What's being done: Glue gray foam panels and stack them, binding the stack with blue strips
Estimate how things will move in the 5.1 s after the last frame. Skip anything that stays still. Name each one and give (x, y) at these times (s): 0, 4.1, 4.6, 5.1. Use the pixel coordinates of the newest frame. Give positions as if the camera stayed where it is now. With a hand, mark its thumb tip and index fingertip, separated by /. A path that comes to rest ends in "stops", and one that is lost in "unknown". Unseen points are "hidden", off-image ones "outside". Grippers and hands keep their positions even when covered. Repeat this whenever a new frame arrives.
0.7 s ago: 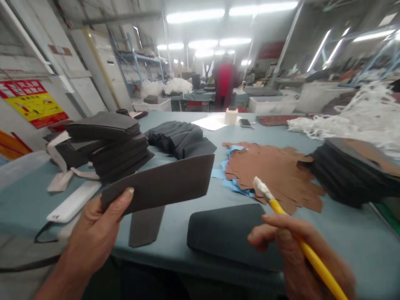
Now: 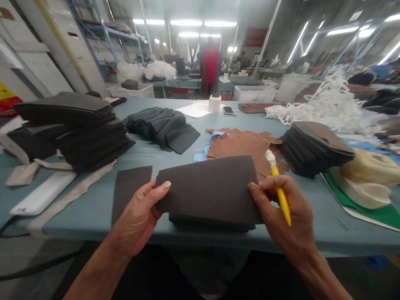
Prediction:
gray foam panel: (211, 190) (211, 203) (212, 203) (214, 206)
yellow-handled glue brush: (279, 187) hidden hidden (258, 196)
left hand: (175, 182)/(174, 182) (179, 207)/(180, 205) stops

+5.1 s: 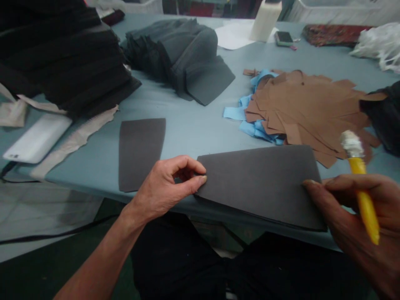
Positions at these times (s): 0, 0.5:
yellow-handled glue brush: (362, 185) (354, 187)
right hand: (306, 186)/(325, 186) (303, 184)/(315, 191)

